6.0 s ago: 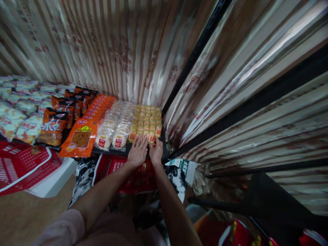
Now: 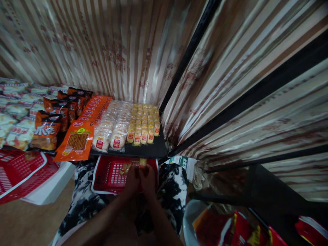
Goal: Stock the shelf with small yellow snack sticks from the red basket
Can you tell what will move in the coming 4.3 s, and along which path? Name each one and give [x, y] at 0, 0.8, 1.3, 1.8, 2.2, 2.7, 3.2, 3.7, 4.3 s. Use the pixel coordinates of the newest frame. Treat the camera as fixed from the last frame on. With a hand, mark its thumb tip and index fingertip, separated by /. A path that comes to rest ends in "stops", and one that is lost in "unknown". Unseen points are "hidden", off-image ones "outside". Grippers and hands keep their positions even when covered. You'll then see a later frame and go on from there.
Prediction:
small yellow snack stick: [142, 163] [155, 158] [160, 140] [160, 134] [159, 134] stops
left hand: [139, 173]/[140, 169] [148, 165]/[150, 160] [154, 152]/[157, 144] [150, 149]/[154, 139] [150, 149]/[153, 139] [150, 149]/[153, 138] [150, 148]/[153, 139] [151, 149]/[153, 139] [148, 160]/[151, 151]
right hand: [143, 171]/[145, 164] [152, 162]/[157, 156] [158, 146]/[163, 141] [158, 139]/[164, 134] [158, 137]/[163, 132] [157, 137]/[158, 136] [157, 139]/[157, 136] [158, 140]/[158, 137] [154, 149]/[153, 146]

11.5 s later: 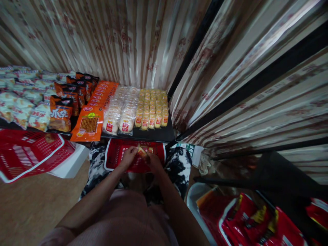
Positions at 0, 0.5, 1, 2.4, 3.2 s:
small yellow snack stick: [142, 152] [145, 151] [149, 147] [139, 125] [139, 126]
left hand: [138, 148]/[139, 151] [140, 150]/[140, 152] [146, 151]/[144, 147] [138, 140]/[140, 132] [138, 137]/[141, 130]

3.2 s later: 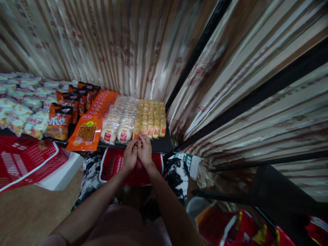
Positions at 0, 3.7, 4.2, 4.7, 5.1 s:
left hand: [135, 148]/[138, 141] [131, 155]/[129, 160] [128, 155]/[128, 161] [127, 159]/[128, 161] [128, 159]/[130, 160]
right hand: [141, 142]/[138, 134] [134, 163]/[132, 161] unknown

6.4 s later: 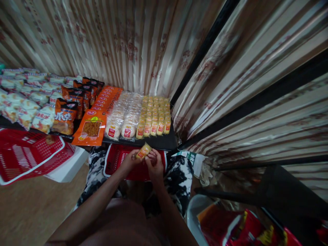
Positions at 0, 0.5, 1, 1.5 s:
small yellow snack stick: [143, 152] [148, 143] [147, 135] [147, 134]
left hand: [144, 159]/[143, 152] [147, 152]/[146, 143] [141, 148]/[145, 142] [142, 146]/[146, 140]
right hand: [147, 157]/[152, 150] [150, 147]/[154, 141] [150, 137]/[152, 131] [150, 138]/[151, 135]

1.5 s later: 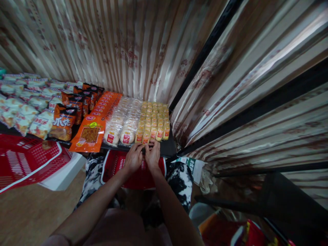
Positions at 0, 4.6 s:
left hand: [140, 153]/[145, 146] [130, 166]/[131, 167]

